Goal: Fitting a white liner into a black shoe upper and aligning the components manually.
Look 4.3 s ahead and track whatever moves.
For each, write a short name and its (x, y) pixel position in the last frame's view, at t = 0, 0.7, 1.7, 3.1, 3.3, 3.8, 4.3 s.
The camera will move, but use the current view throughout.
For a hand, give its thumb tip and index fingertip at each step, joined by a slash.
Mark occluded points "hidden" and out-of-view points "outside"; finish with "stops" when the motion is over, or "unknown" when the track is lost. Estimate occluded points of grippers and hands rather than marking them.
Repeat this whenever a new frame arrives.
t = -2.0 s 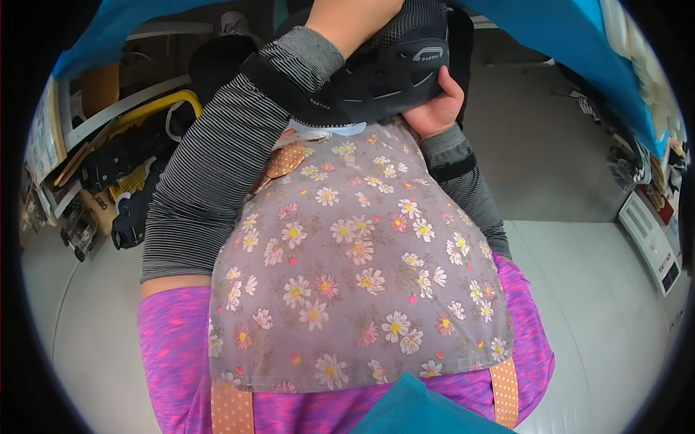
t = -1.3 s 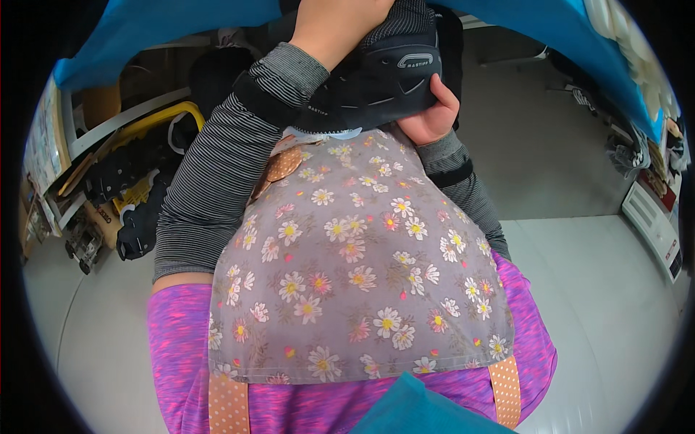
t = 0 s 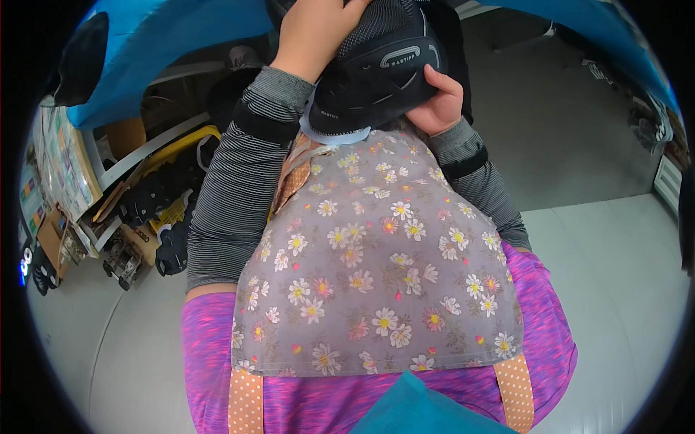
black shoe upper with lining: (369, 71) (367, 71) (376, 73) (380, 70) (380, 69) (395, 52) (391, 35)
left hand: outside outside/(350, 0) outside/(360, 7) outside/(359, 9) outside/(360, 8) outside outside
right hand: (434, 63)/(399, 46) (430, 67)/(398, 55) (433, 63)/(403, 47) (436, 61)/(406, 46) (439, 62)/(403, 46) (503, 78)/(439, 38) (580, 108)/outside

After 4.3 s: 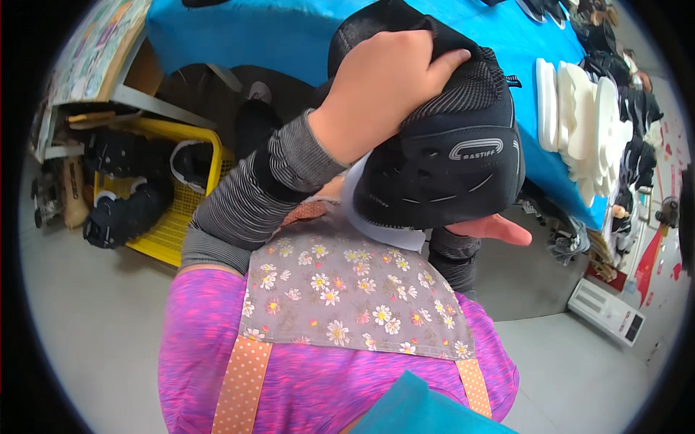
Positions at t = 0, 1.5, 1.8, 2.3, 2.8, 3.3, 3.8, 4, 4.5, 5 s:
black shoe upper with lining: (440, 141) (372, 170) (370, 175) (373, 173) (367, 172) (370, 170) (364, 173) (366, 173) (362, 174) (373, 167)
left hand: (461, 63)/(425, 60) (400, 101)/(385, 101) (403, 107)/(388, 109) (404, 106)/(386, 106) (395, 110)/(376, 111) (401, 108)/(381, 107) (393, 116)/(377, 112) (389, 112)/(385, 109) (385, 117)/(389, 112) (392, 117)/(388, 104)
right hand: (513, 200)/(480, 139) (425, 159)/(407, 141) (422, 165)/(406, 147) (427, 173)/(405, 150) (423, 167)/(405, 147) (423, 169)/(404, 148) (416, 173)/(397, 152) unknown

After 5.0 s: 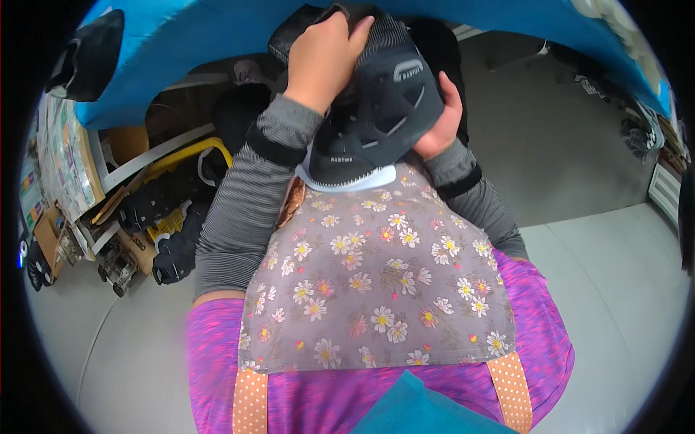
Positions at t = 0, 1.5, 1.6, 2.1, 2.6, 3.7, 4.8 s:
black shoe upper with lining: (367, 103) (405, 17) (390, 8) (386, 29) (401, 4) outside outside
left hand: (360, 37)/(348, 24) outside outside (229, 0)/outside unknown
right hand: (442, 71)/(403, 58) (541, 224)/outside (513, 199)/outside (522, 126)/(409, 12) (506, 105)/outside outside (465, 26)/outside

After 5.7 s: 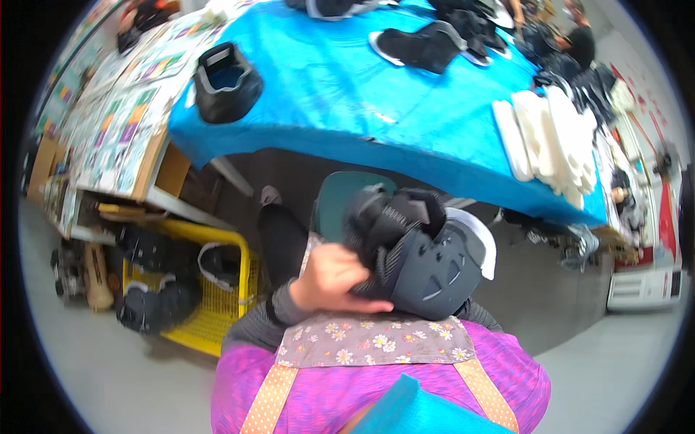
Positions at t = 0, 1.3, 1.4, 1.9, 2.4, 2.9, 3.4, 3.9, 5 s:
black shoe upper with lining: (418, 255) (232, 155) (247, 165) (222, 178) (246, 194) (281, 210) (286, 236) (274, 245) (282, 236)
metal rod stand with flat base: hidden (366, 231) (366, 226) (409, 124) (430, 74) (425, 92) stops
left hand: (390, 297)/(352, 280) (226, 185)/(189, 155) (238, 198)/(204, 165) (222, 213)/(185, 187) (178, 242)/(188, 199) (190, 221)/(217, 196) (212, 235)/(228, 224) (203, 241)/(218, 232) (212, 243)/(230, 232)
right hand: (404, 249)/(401, 219) (377, 232)/(378, 227) (372, 227)/(375, 226) (474, 61)/(463, 71) (457, 23)/(457, 21) (315, 218)/(311, 209) (338, 179)/(344, 177) (312, 251)/(308, 239) (266, 266)/(270, 251)

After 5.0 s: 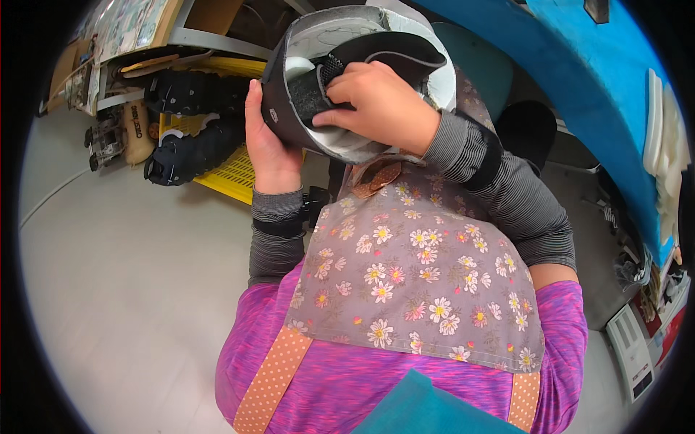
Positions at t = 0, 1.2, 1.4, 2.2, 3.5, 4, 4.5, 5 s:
black shoe upper with lining: (353, 81) (416, 125) (423, 123) (435, 119) (417, 119) (418, 122) stops
left hand: (249, 84)/(280, 69) (361, 130)/(358, 88) (358, 121)/(353, 86) (371, 111)/(360, 79) (357, 136)/(343, 86) (347, 135)/(340, 94) (343, 138)/(348, 93) (348, 121)/(350, 85)
right hand: (320, 119)/(331, 99) (383, 135)/(382, 146) (379, 170)/(396, 169) (372, 182)/(394, 177) (369, 117)/(369, 114) (390, 124)/(395, 113) (371, 120)/(379, 116) (366, 124)/(383, 118)

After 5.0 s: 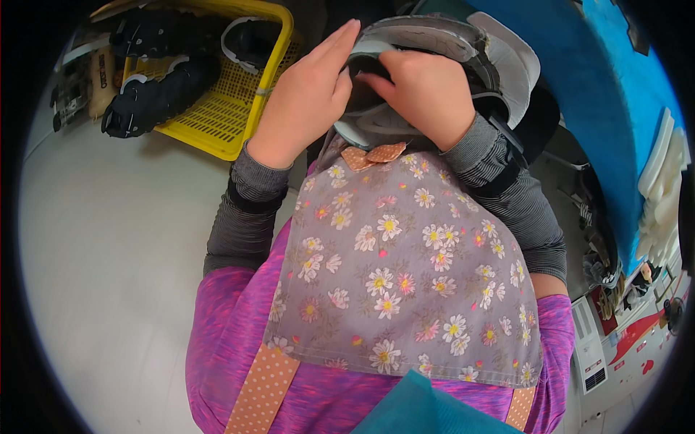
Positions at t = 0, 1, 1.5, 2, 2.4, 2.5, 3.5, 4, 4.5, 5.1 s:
black shoe upper with lining: (434, 85) (421, 92) (425, 85) (414, 92) (420, 84) (420, 83) (423, 84) (414, 76) outside (335, 94)
left hand: (348, 65)/(359, 24) (357, 62)/(376, 34) (357, 54)/(381, 30) (369, 57)/(372, 43) (368, 46)/(391, 27) (367, 48)/(393, 29) (395, 42)/(411, 24) (408, 38)/(376, 21) (222, 23)/(237, 54) (367, 87)/(366, 66)
right hand: (368, 72)/(388, 69) (378, 57)/(396, 55) (387, 73)/(406, 68) (394, 63)/(414, 61) (404, 83)/(425, 83) (411, 75)/(430, 77) (451, 45)/(467, 49) (457, 37)/(483, 32) (406, 41)/outside (416, 74)/(410, 29)

